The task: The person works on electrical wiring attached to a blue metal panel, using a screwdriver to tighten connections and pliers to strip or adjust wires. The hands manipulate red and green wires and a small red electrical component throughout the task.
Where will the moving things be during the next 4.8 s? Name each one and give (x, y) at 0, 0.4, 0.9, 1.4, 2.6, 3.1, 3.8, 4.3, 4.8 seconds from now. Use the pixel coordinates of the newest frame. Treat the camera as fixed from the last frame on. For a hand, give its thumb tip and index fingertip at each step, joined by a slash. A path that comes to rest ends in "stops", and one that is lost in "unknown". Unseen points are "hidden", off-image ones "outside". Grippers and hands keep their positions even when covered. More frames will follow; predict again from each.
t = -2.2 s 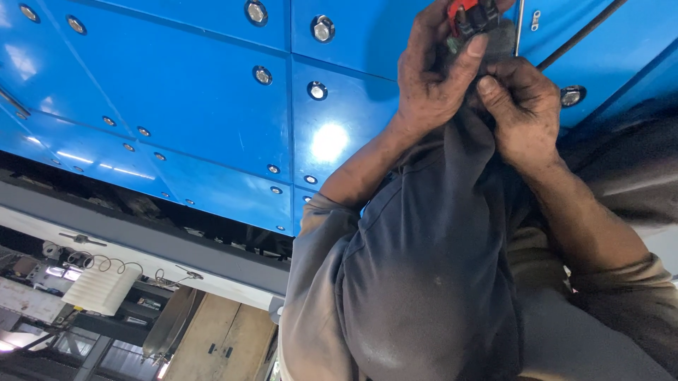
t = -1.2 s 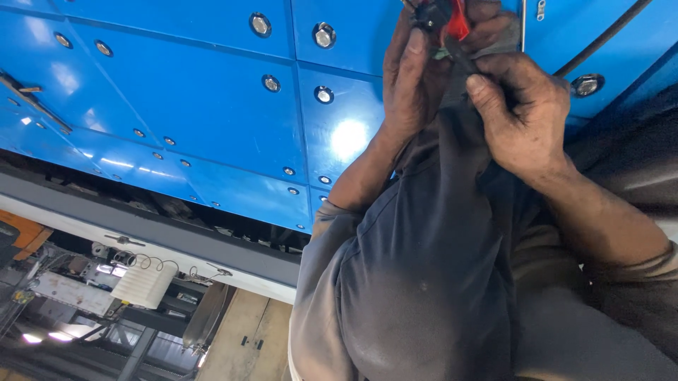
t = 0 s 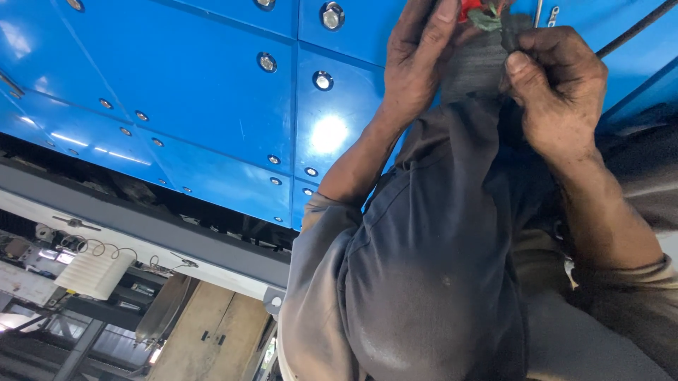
red plastic plug cover half: (470, 8) (472, 3) (468, 0) (470, 2) (458, 9) (443, 4) (452, 5) (457, 6) hidden
black plug with cable and wires: (492, 14) (494, 10) (493, 9) (493, 12) (491, 10) (470, 14) (472, 12) (480, 15) (472, 14)
left hand: (436, 24)/outside (442, 26)/outside (447, 26)/outside (445, 27)/outside (468, 38)/outside (441, 23)/(459, 4) (432, 18)/(442, 0) (431, 12)/(442, 3) (433, 13)/(443, 12)
right hand: (514, 59)/(519, 50) (512, 57)/(516, 54) (508, 60)/(511, 55) (509, 60)/(508, 58) (499, 58)/(503, 48) (489, 60)/(496, 45) (503, 60)/(505, 52) (511, 56)/(509, 60) (507, 61)/(503, 62)

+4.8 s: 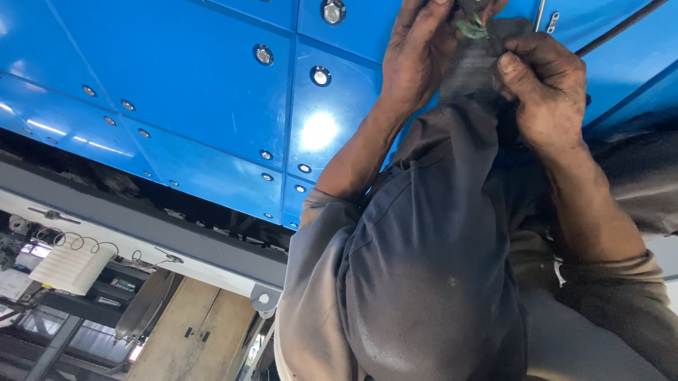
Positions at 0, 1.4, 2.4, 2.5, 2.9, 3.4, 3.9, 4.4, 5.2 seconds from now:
red plastic plug cover half: hidden hidden (451, 3) (450, 3) outside (480, 6) (473, 3) (477, 4) (471, 3)
black plug with cable and wires: (475, 13) (494, 8) (475, 0) (473, 2) (476, 5) (509, 12) (504, 12) (500, 16) (494, 11)
left hand: (435, 9)/(445, 9) (452, 19)/outside (484, 32)/outside (483, 30)/outside (474, 33)/outside (452, 20)/outside (482, 36)/outside (497, 47)/outside (490, 40)/outside
right hand: (507, 61)/(503, 62) (510, 54)/(527, 49) (531, 50)/(534, 36) (531, 50)/(533, 38) (526, 50)/(531, 41) (537, 38)/(548, 22) (511, 27)/(532, 17) (507, 29)/(533, 24) (514, 26)/(524, 16)

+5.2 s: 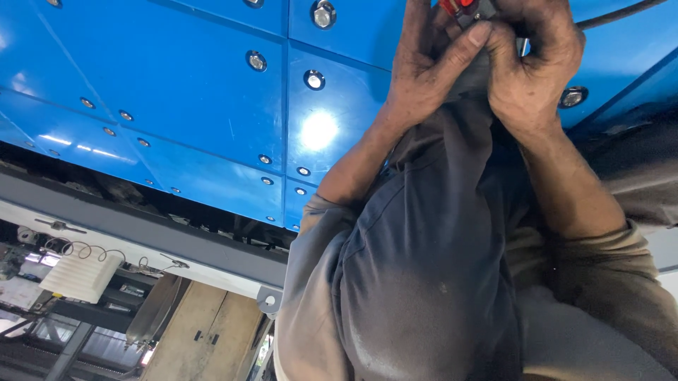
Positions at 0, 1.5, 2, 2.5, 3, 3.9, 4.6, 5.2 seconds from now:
red plastic plug cover half: (453, 4) outside (484, 1) (493, 6) hidden hidden hidden hidden
red plastic plug cover half: hidden hidden hidden hidden outside (534, 3) (519, 10) (515, 9)
black plug with cable and wires: (476, 11) (560, 4) (566, 15) (571, 11) (566, 7) (559, 7) (542, 11) (541, 17)
left hand: (473, 39)/outside (456, 6)/outside unknown
right hand: (495, 25)/(505, 15) (557, 26)/(563, 18) (623, 18)/(582, 38) (623, 14)/(584, 33) (600, 8)/(579, 10) (555, 23)/outside (526, 33)/(568, 19) (522, 41)/(575, 13)

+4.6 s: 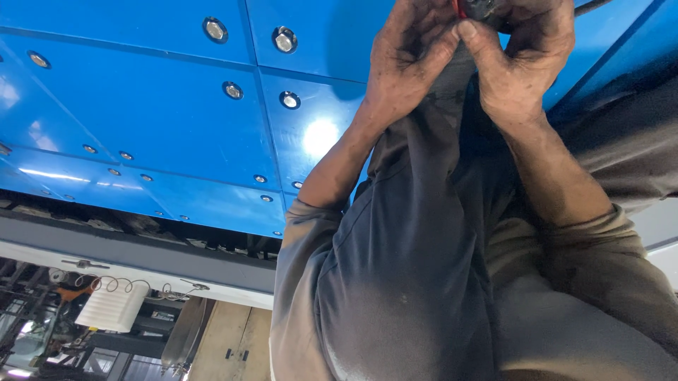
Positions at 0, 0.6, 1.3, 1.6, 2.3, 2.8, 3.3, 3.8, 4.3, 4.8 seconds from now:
red plastic plug cover half: (460, 8) (454, 9) (453, 25) (429, 40) (424, 44) (416, 40) (418, 32) (421, 28) (425, 43) (428, 57)
black plug with cable and wires: (480, 7) (478, 14) (485, 25) (463, 37) (451, 43) (449, 34) (451, 26) (442, 25) (438, 27) (449, 58)
left hand: (451, 43)/outside (448, 41)/outside (426, 30)/(435, 18) (403, 35)/(418, 31) (401, 41)/(409, 46) (447, 53)/(450, 41) (448, 51)/(441, 40) (449, 45)/(438, 36) (442, 48)/(429, 48) (431, 82)/(425, 29)
right hand: (468, 30)/(503, 12) (464, 39)/(506, 7) (477, 56)/(507, 8) (477, 67)/(490, 39) (473, 72)/(480, 50) (469, 58)/(472, 38) (492, 45)/(490, 32) (484, 35)/(476, 32) (474, 34)/(471, 31) (457, 76)/(469, 48)

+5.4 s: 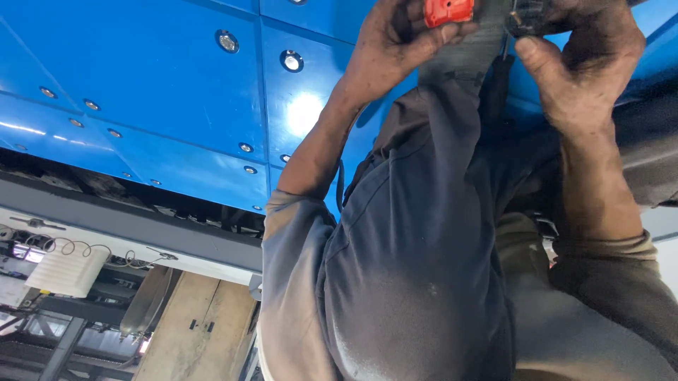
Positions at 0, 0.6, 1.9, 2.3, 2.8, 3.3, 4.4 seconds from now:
red plastic plug cover half: (448, 10) (460, 0) (460, 6) (460, 10) (451, 31) (437, 16) hidden
black plug with cable and wires: (527, 16) (492, 12) (500, 11) (496, 12) (473, 26) (458, 26) (462, 6)
left hand: (444, 36)/outside outside (423, 2)/outside (428, 4)/outside (445, 13)/(461, 11) (433, 38)/(450, 27) (443, 3)/outside
right hand: (519, 50)/(548, 18) (479, 40)/(516, 16) (483, 35)/(522, 14) (481, 38)/(517, 13) (485, 54)/(494, 26) (519, 49)/(524, 24) (517, 71)/(545, 49)

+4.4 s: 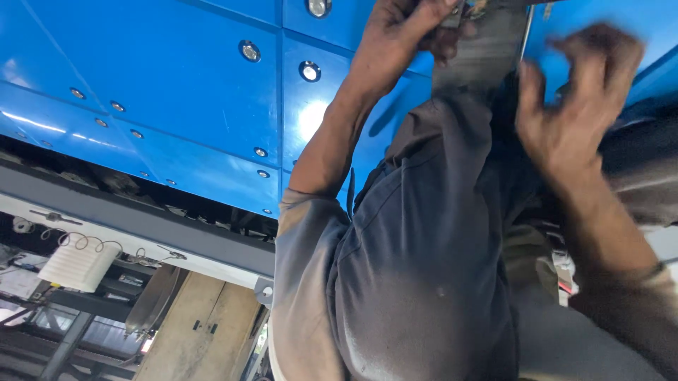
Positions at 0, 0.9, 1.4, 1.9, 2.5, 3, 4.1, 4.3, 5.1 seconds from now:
black plug with cable and wires: (460, 11) (438, 11) (438, 15) (440, 15) (430, 15) (422, 15) hidden hidden (429, 22)
black-handled screwdriver: (520, 64) (517, 130) (518, 130) (526, 131) (510, 110) (523, 104) (499, 70) (493, 62) (484, 49)
left hand: (441, 8)/(459, 5) outside/(450, 19) (418, 7)/(447, 23) (425, 9)/(445, 20) (416, 8)/(418, 18) (409, 4)/(413, 12) (431, 17)/(437, 16) (434, 13)/(436, 15) (431, 36)/(438, 18)
right hand: (514, 74)/(540, 51) (544, 172)/(554, 145) (559, 165)/(548, 141) (579, 156)/(552, 137) (537, 141)/(555, 111) (563, 127)/(568, 97) (490, 71)/(499, 71) (486, 68)/(497, 71) (478, 51)/(485, 50)

